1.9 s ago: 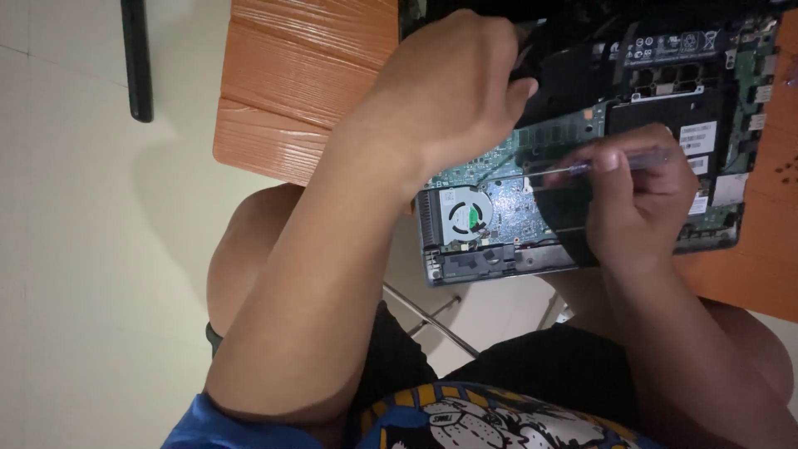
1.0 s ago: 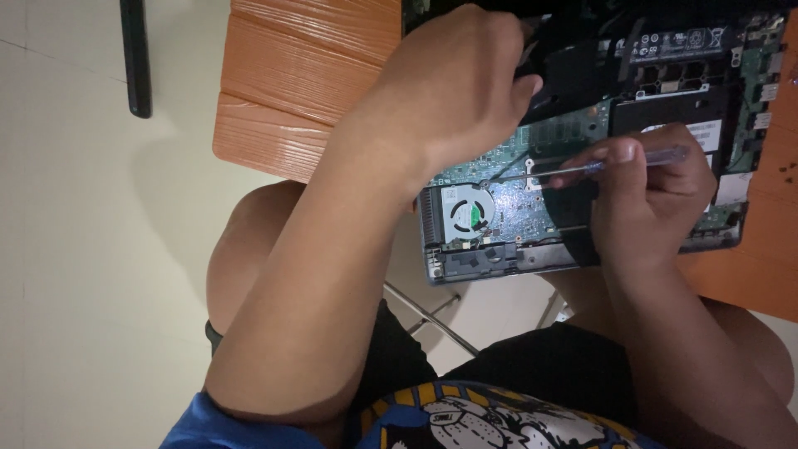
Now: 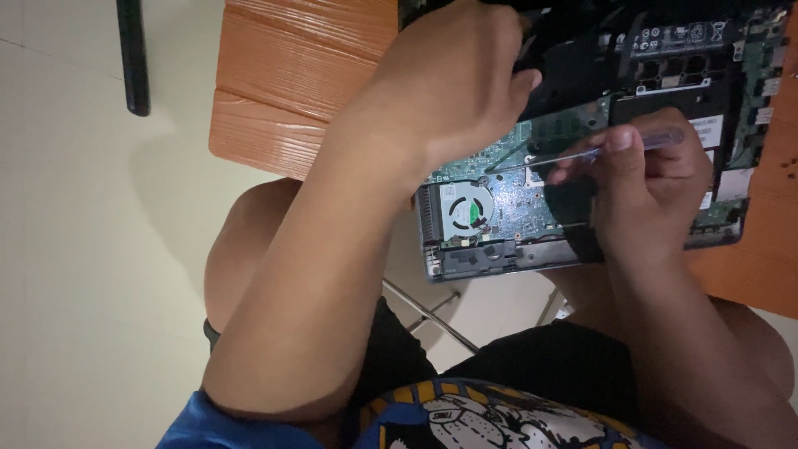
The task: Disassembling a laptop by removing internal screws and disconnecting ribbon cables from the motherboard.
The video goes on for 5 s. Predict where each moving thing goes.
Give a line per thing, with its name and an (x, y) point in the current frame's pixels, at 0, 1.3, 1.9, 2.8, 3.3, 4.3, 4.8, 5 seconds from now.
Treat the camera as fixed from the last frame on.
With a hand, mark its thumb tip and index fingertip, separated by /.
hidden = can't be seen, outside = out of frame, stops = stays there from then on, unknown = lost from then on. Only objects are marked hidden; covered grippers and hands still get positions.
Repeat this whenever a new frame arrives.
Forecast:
small screwdriver with clear purple handle: (591, 152) (551, 204) (500, 207) (543, 187) (549, 185) (557, 176) stops
left hand: (533, 76)/(495, 86) (535, 79)/(492, 96) (535, 76)/(488, 104) (537, 77)/(489, 98) (537, 77)/(494, 89) stops
right hand: (621, 136)/(609, 145) (577, 211)/(562, 198) (517, 220)/(507, 203) (561, 191)/(554, 183) (567, 189)/(560, 178) (576, 178)/(572, 168) (568, 177)/(562, 164) (568, 177)/(561, 166)

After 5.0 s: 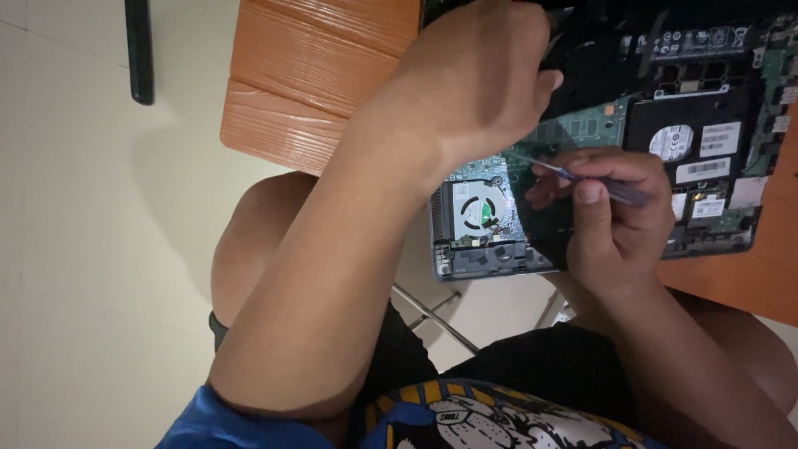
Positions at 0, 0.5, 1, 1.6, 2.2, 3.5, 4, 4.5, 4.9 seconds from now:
small screwdriver with clear purple handle: (571, 176) (573, 179) (576, 179) (555, 183) (543, 191) (551, 161) (547, 163) stops
black plastic insulating sheet: (586, 67) (586, 67) (588, 66) (588, 64) (589, 67) (589, 63) (602, 60) stops
left hand: (558, 78)/(514, 93) (558, 77)/(511, 95) (558, 76)/(517, 88) (560, 75)/(510, 100) (557, 74)/(511, 94) (552, 70)/(491, 90) (560, 73)/(503, 84) (562, 78)/(506, 87) (562, 81)/(511, 91)
right hand: (589, 180)/(581, 169) (590, 181)/(584, 173) (599, 183)/(588, 172) (559, 188)/(557, 174) (545, 196)/(534, 176) (559, 176)/(548, 153) (555, 180)/(542, 155) stops

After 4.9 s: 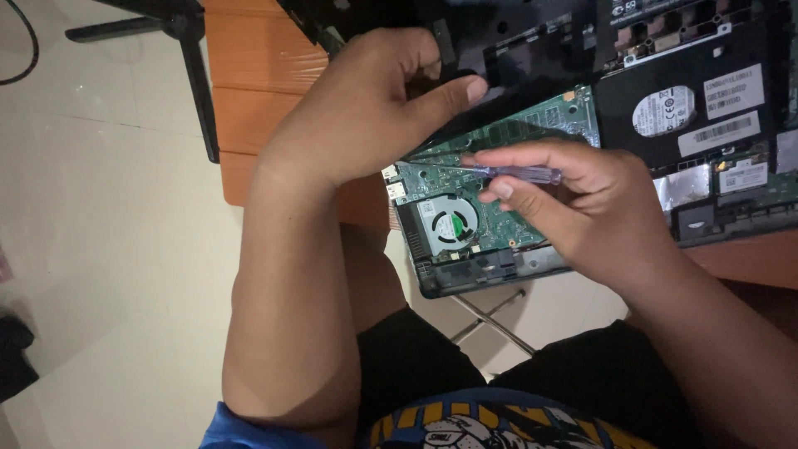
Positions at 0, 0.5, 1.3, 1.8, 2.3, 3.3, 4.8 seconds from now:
small screwdriver with clear purple handle: (485, 171) (484, 171) (491, 171) (496, 181) (493, 184) (497, 174) (651, 210)
black plastic insulating sheet: (512, 54) (512, 53) (508, 55) (515, 54) (519, 56) (517, 53) (494, 176)
left hand: (481, 86)/(427, 110) (478, 85)/(430, 111) (484, 80)/(422, 101) (482, 80)/(417, 100) (482, 77)/(412, 99) (479, 72)/(412, 95) outside/(255, 8)
right hand: (495, 186)/(480, 164) (494, 188)/(479, 162) (499, 184)/(495, 166) (499, 188)/(497, 177) (495, 191)/(491, 178) (495, 183)/(497, 173) (636, 208)/(601, 234)

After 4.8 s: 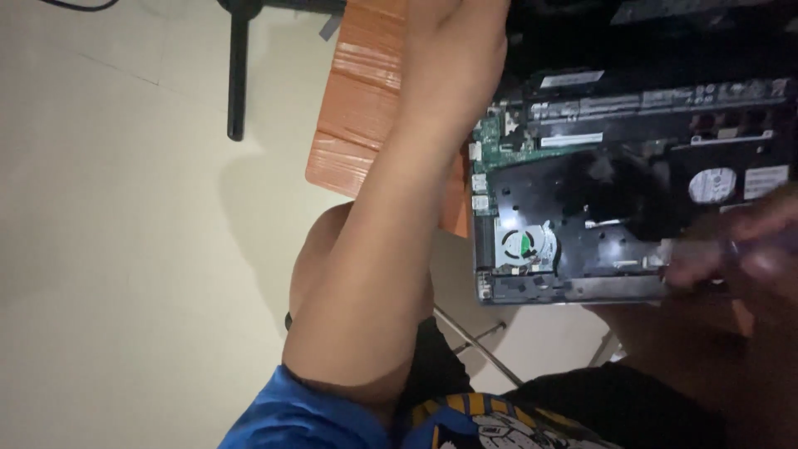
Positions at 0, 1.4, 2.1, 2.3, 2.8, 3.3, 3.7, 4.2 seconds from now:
small screwdriver with clear purple handle: (723, 249) (589, 144) (574, 150) (575, 151) (574, 150) (569, 149) (669, 140) (646, 216)
black plastic insulating sheet: (592, 206) (592, 206) (592, 206) (592, 206) (592, 206) (592, 206) (592, 206) (577, 213)
left hand: outside/(472, 8) outside outside outside outside outside outside (406, 61)/(433, 53)
right hand: (716, 245)/(667, 265) (586, 154)/(580, 133) (580, 156)/(572, 142) (579, 157)/(571, 142) (578, 157)/(569, 142) (578, 160)/(575, 145) (673, 155)/(682, 102) (595, 298)/(612, 214)

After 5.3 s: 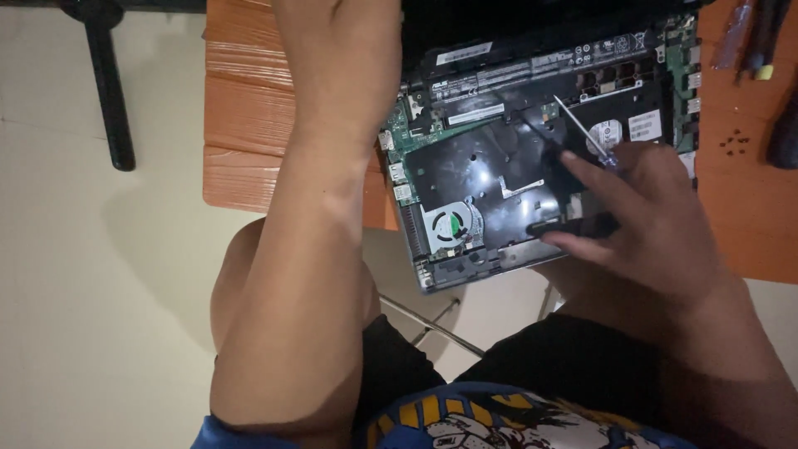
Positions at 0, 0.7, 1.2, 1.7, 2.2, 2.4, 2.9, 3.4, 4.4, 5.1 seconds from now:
small screwdriver with clear purple handle: (603, 155) (582, 163) (566, 172) (519, 167) (512, 143) (517, 138) (551, 158) (536, 133) (502, 152) (572, 142)
black plastic insulating sheet: (493, 177) (495, 177) (491, 168) (480, 168) (471, 160) (471, 160) (489, 167) (482, 162) (480, 147) (494, 169)
left hand: (309, 80)/(335, 71) (297, 88)/(321, 79) (303, 99)/(327, 90) (303, 101)/(325, 93) (303, 103)/(324, 94) (306, 105)/(327, 96) (314, 112)/(333, 105) (327, 102)/(345, 97) (329, 103)/(345, 99) (342, 98)/(357, 94)
right hand: (559, 245)/(568, 160) (545, 241)/(552, 167) (517, 230)/(539, 171) (470, 237)/(501, 162) (473, 179)/(489, 142) (464, 170)/(487, 147) (492, 238)/(521, 162) (480, 197)/(505, 140) (487, 167)/(479, 158) (531, 216)/(543, 143)

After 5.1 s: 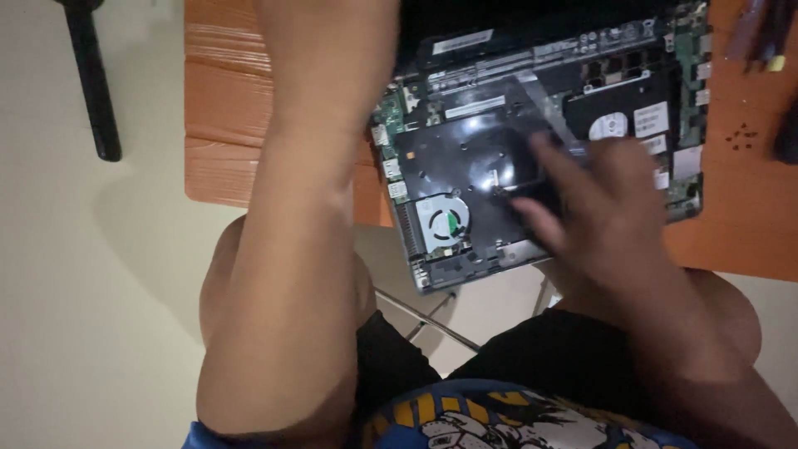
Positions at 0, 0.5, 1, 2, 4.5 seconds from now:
small screwdriver with clear purple handle: (567, 140) (545, 153) (652, 159) (625, 84) (753, 112)
left hand: (330, 91)/(346, 86) (339, 86)/(355, 83) (309, 96)/(325, 91) outside (575, 93)/outside
right hand: (524, 215)/(538, 140) (503, 200)/(518, 146) (607, 217)/(593, 180) (706, 66)/(646, 77) (633, 201)/(769, 55)

